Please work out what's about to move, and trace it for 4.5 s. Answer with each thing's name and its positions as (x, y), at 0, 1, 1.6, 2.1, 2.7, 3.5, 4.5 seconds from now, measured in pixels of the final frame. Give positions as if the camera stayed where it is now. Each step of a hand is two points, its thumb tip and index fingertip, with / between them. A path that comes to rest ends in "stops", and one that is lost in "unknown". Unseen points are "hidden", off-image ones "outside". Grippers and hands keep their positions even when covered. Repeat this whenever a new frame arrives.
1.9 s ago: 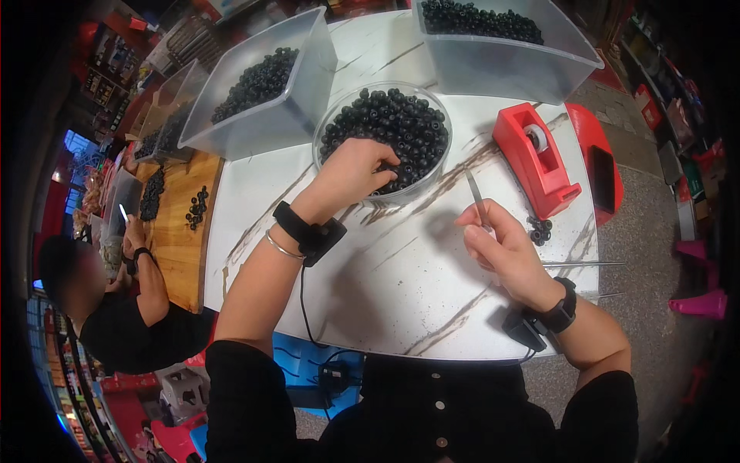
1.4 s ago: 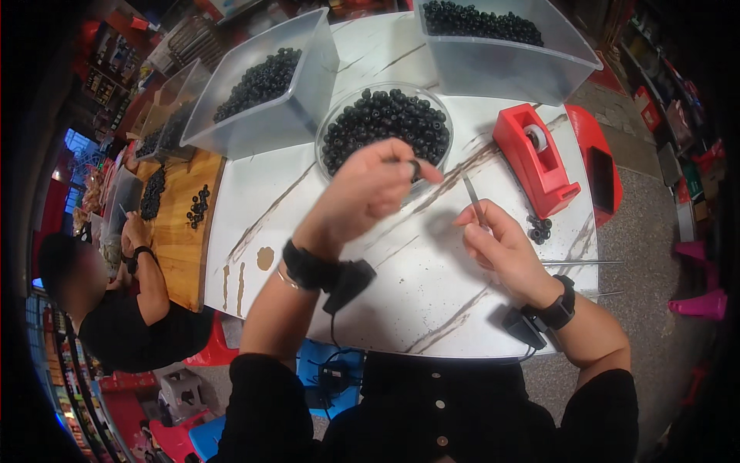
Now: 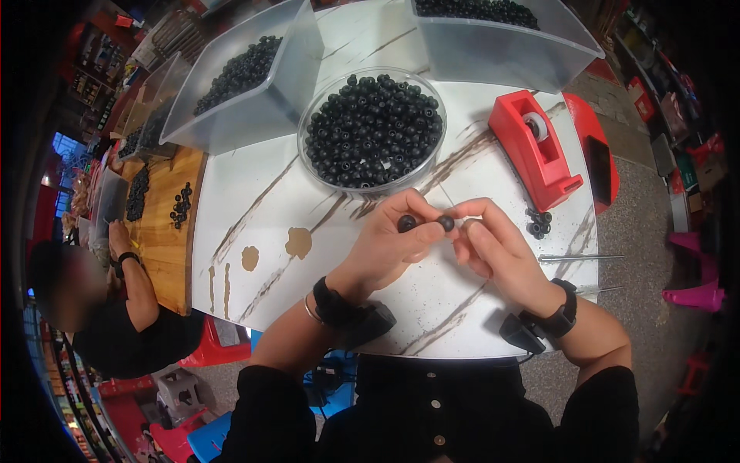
small metal knife: (456, 212) (480, 194) (477, 200) (475, 203) (444, 217) (450, 216) (472, 201)
few black beads: hidden hidden hidden (410, 164) (440, 216) (439, 228) (339, 146)
left hand: (439, 230)/(434, 221) (304, 59)/(311, 48) (362, 154)/(374, 139) (401, 169)/(404, 153) (426, 221)/(430, 200) (430, 235)/(427, 223) (346, 123)/(362, 127)

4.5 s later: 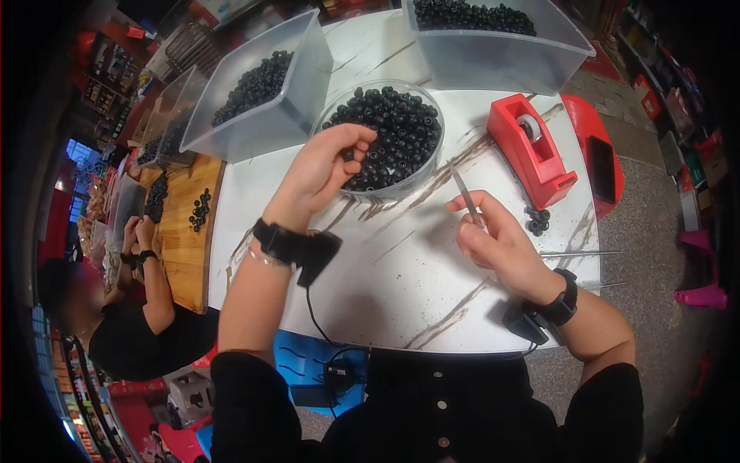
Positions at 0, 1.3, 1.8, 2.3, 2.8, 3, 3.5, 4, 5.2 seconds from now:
small metal knife: (468, 200) (470, 213) (450, 217) (442, 225) (442, 223) (444, 213) (465, 209) (437, 234) (437, 235)
few black beads: (348, 154) (438, 237) (429, 227) (430, 222) (425, 225) (431, 226) (435, 235) (436, 223) (439, 224)
left hand: (354, 133)/(368, 137) (446, 248)/(446, 234) (441, 240)/(438, 223) (436, 234)/(434, 221) (436, 236)/(434, 222) (438, 236)/(433, 226) (441, 248)/(439, 234) (423, 219)/(427, 224) (422, 216)/(440, 226)
right hand: (464, 228)/(448, 212) (452, 252)/(464, 240) (468, 233)/(455, 227) (457, 247)/(454, 222) (459, 244)/(453, 226) (462, 235)/(454, 224) (459, 235)/(449, 224) (459, 245)/(443, 208) (452, 254)/(447, 218)

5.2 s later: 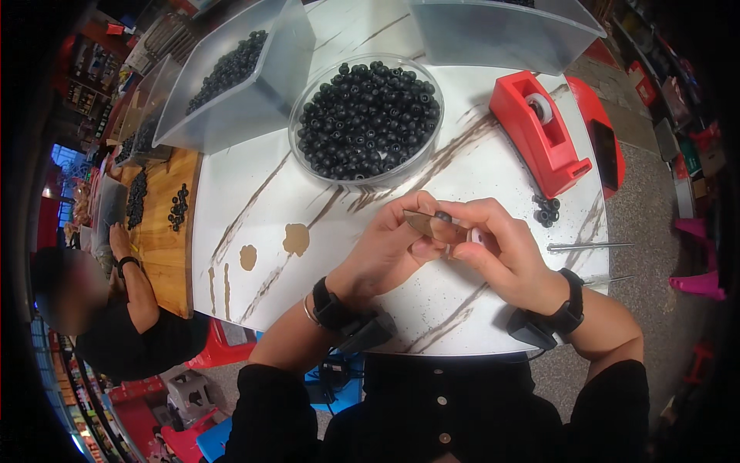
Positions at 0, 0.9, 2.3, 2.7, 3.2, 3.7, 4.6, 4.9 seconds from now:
small metal knife: (439, 229) (462, 203) (478, 189) (477, 196) (478, 199) (468, 202) (450, 207) (447, 223)
round clear bowl of black beads: (365, 120) (365, 120) (365, 120) (369, 121) (374, 146) (366, 141) stops
left hand: (422, 208)/(442, 218) (438, 219)/(453, 226) (365, 88)/(364, 70) (375, 115)/(372, 85) (370, 163)/(373, 141) (366, 153)/(371, 143) (435, 238)/(438, 211) (438, 237)/(434, 212)
right hand: (457, 251)/(450, 210) (468, 231)/(457, 207) (467, 222)/(459, 196) (467, 226)/(459, 202) (468, 227)/(460, 207) unknown

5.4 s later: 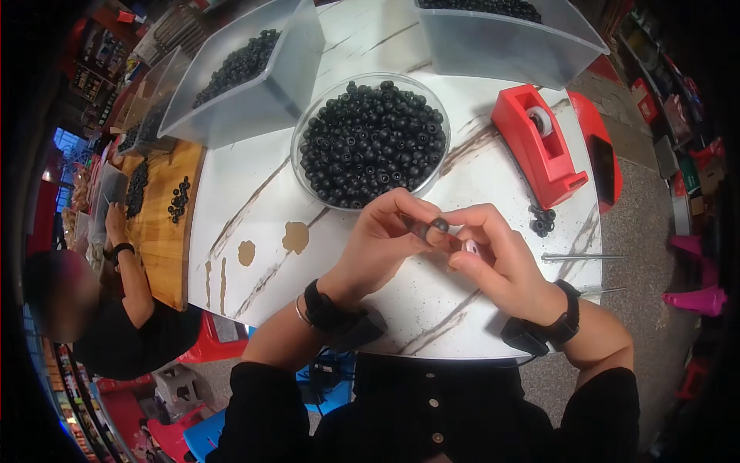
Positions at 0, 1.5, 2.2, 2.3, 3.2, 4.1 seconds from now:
small metal knife: (438, 236) (435, 243) (439, 227) (445, 217) (476, 191) (473, 194)
few black beads: (439, 226) (438, 234) (439, 242) (437, 241) (374, 192) hidden
left hand: (432, 245)/(431, 217) (427, 242)/(424, 230) (433, 229)/(433, 239) (428, 225)/(431, 240) (384, 164)/(410, 170) (379, 157)/(378, 144)
right hand: (453, 259)/(451, 224) (452, 263)/(441, 221) (459, 248)/(448, 225) (460, 241)/(447, 224) (467, 226)/(457, 215) (462, 228)/(454, 217)

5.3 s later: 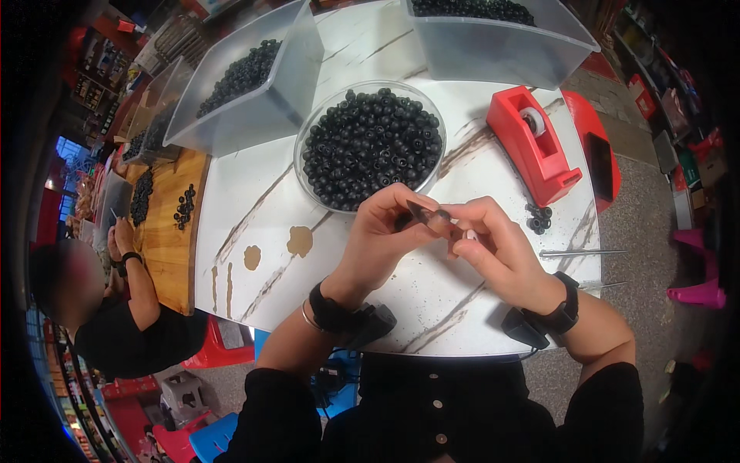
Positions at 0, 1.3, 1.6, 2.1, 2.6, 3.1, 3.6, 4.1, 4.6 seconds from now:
small metal knife: (441, 223) (438, 227) (437, 241) (435, 240) (459, 219) (477, 189) (476, 187) (473, 191) (472, 202)
few black beads: (441, 215) hidden (440, 231) (441, 232) (446, 247) (352, 160) (377, 180) (402, 202) (428, 225)
left hand: (437, 229)/(433, 209) (429, 231)/(432, 221) (427, 254)/(430, 229) (428, 258)/(431, 229) (444, 245)/(451, 235) (394, 163)/(388, 170) (391, 184)/(383, 174) (396, 173)/(391, 170) (448, 232)/(444, 220)
right hand: (457, 246)/(450, 216) (457, 251)/(446, 214) (456, 260)/(447, 224) (455, 261)/(447, 224) (455, 250)/(451, 213) (472, 218)/(457, 200) (469, 215)/(456, 200) (468, 217)/(454, 204) (457, 236)/(464, 226)

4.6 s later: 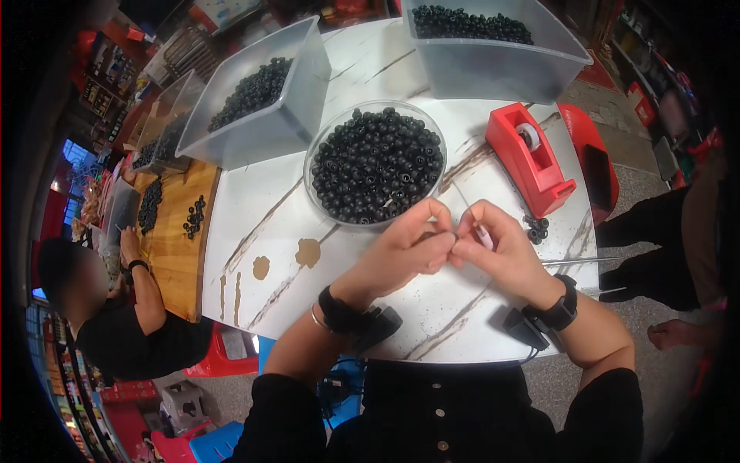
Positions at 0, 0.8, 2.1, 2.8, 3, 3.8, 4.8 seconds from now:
small metal knife: (472, 214) (441, 231) (457, 214) (442, 227) (440, 236) (455, 221) (473, 199)
few black beads: (430, 236) (423, 225) (428, 231) (426, 231) (433, 228) (438, 249) hidden
left hand: (450, 242)/(445, 231) (427, 224)/(431, 215) (439, 236)/(436, 227) (433, 235)/(433, 230) (429, 232)/(430, 230) (440, 248)/(441, 246) (395, 157)/(402, 139)
right hand: (458, 246)/(464, 236) (460, 253)/(453, 222) (466, 232)/(453, 221) (465, 242)/(445, 216) (459, 252)/(445, 219) (457, 245)/(447, 223) (467, 226)/(458, 210)

